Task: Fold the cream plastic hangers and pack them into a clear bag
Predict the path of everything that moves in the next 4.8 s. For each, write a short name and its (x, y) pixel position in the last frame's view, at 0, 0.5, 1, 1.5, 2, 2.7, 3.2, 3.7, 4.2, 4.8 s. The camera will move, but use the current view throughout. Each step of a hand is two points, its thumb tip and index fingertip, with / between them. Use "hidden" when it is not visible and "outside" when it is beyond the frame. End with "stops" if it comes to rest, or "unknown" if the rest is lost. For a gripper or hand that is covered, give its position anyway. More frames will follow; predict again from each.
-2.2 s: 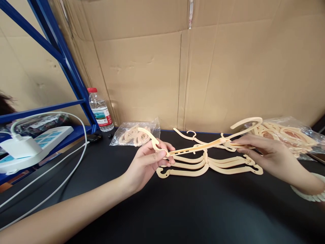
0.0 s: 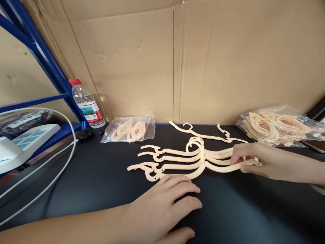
cream folding plastic hanger: (203, 165) (206, 163) (208, 158) stops
left hand: (194, 235)/(207, 210) (189, 228)/(205, 202) (185, 208)/(199, 191) (183, 200)/(196, 182) (184, 200)/(203, 197) (184, 199)/(201, 198) (183, 199)/(200, 197) (185, 206)/(200, 199) (185, 208)/(197, 200) (183, 201)/(202, 199)
right hand: (240, 167)/(237, 168) (247, 167)/(248, 170) (244, 163)/(248, 165) (245, 160)/(245, 160) (244, 133)/(234, 132) (245, 142)/(226, 133) (247, 140)/(231, 135) (238, 131)/(232, 134) (236, 134)/(229, 134) (239, 133)/(233, 135)

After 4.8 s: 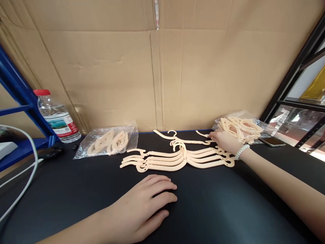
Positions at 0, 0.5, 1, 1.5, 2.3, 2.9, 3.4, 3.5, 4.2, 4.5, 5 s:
cream folding plastic hanger: (175, 138) (175, 138) (175, 138) (176, 139) (187, 123) (195, 140) (194, 142) (194, 142) (190, 144) (189, 146) (177, 139)
cream plastic hanger end piece: (203, 135) (203, 133) (167, 181) (158, 175) (141, 158) (131, 152) (132, 152) (132, 152) (131, 151) (129, 150) (121, 152)
left hand: (164, 211)/(181, 205) (163, 209)/(180, 204) (173, 188)/(174, 161) (161, 171)/(155, 197) (154, 163)/(150, 162) (146, 156)/(145, 160) (147, 160)/(143, 163) (147, 160)/(143, 163) (147, 157)/(142, 163) (146, 158)/(139, 162) (142, 154)/(135, 159)
right hand: (214, 137)/(210, 139) (215, 130)/(210, 130) (189, 167)/(184, 162) (195, 143)/(193, 142) (210, 139)/(208, 137) (212, 149)/(215, 149) (212, 149)/(214, 150) (211, 149)/(214, 150) (209, 149)/(211, 149) (209, 149)/(210, 150) (208, 154)/(205, 153)

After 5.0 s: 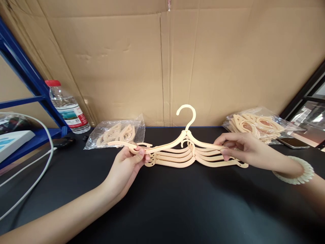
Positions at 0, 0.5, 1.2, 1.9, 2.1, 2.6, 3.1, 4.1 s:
cream folding plastic hanger: (186, 135) (195, 121) (194, 149) (194, 163) stops
cream plastic hanger end piece: (128, 145) (139, 132) hidden hidden hidden hidden (141, 163) (141, 163)
left hand: (149, 149)/(142, 154) (152, 154)/(154, 163) (158, 170)/(166, 163) (158, 173)/(166, 170) (159, 172)/(165, 172) (160, 169)/(165, 163) (103, 124)/(99, 118) (158, 167)/(171, 154)
right hand: (220, 153)/(216, 151) (224, 145)/(223, 145) (230, 166)/(233, 164) (233, 167)/(229, 167) (233, 167)/(231, 168) (236, 166)/(235, 167) (232, 166)/(236, 168) (203, 168)/(203, 141)

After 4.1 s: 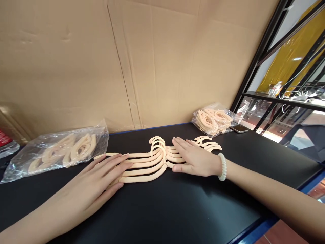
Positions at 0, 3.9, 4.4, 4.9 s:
right hand: (172, 170)/(172, 141) (169, 156)/(167, 140) (169, 157)/(167, 141) (175, 159)/(171, 138)

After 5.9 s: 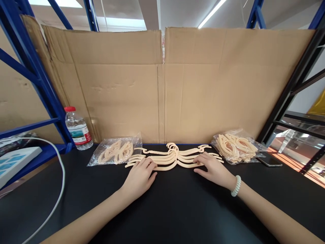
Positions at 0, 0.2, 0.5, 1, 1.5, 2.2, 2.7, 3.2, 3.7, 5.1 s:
cream folding plastic hanger: (177, 163) (177, 163) (177, 164) (177, 159) (175, 155) (176, 155) (176, 190) (171, 192) (171, 193) (172, 194)
cream plastic hanger end piece: (132, 165) (133, 166) (133, 168) (151, 149) (157, 149) (151, 159) hidden hidden hidden hidden
left hand: (153, 172)/(156, 170) (151, 170)/(153, 170) (149, 169)/(151, 172) (149, 165)/(153, 165) (149, 163)/(152, 163) (151, 161)/(147, 155) (161, 168)/(159, 165) (166, 173)/(164, 172) (166, 175)/(164, 173) (171, 181)/(170, 179)
right hand: (196, 170)/(195, 166) (197, 171)/(195, 167) (202, 167)/(200, 166) (203, 160)/(204, 163) (202, 156)/(201, 157) (197, 160)/(196, 159) (190, 170)/(194, 165) (185, 196)/(173, 182) (185, 199)/(172, 180) (188, 195)/(175, 175)

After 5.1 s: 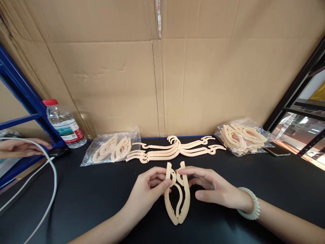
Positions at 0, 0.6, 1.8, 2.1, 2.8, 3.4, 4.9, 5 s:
cream folding plastic hanger: (179, 152) (179, 152) (179, 152) (179, 152) (181, 151) (187, 133) (175, 144) (175, 144)
cream folding plastic hanger: (177, 195) (180, 199) (163, 187) stops
left hand: (175, 181)/(173, 177) (177, 184)/(178, 178) (166, 189)/(170, 170) (149, 164)/(152, 159) (149, 165)/(152, 161) (144, 161)/(145, 160) (153, 162)/(155, 157) (153, 162)/(155, 156)
right hand: (196, 197)/(180, 174) (196, 216)/(176, 173) (212, 145)/(208, 143) (211, 150)/(207, 147) (204, 156)/(204, 157) (214, 142)/(212, 142) (214, 147)/(205, 146) (216, 148)/(205, 145)

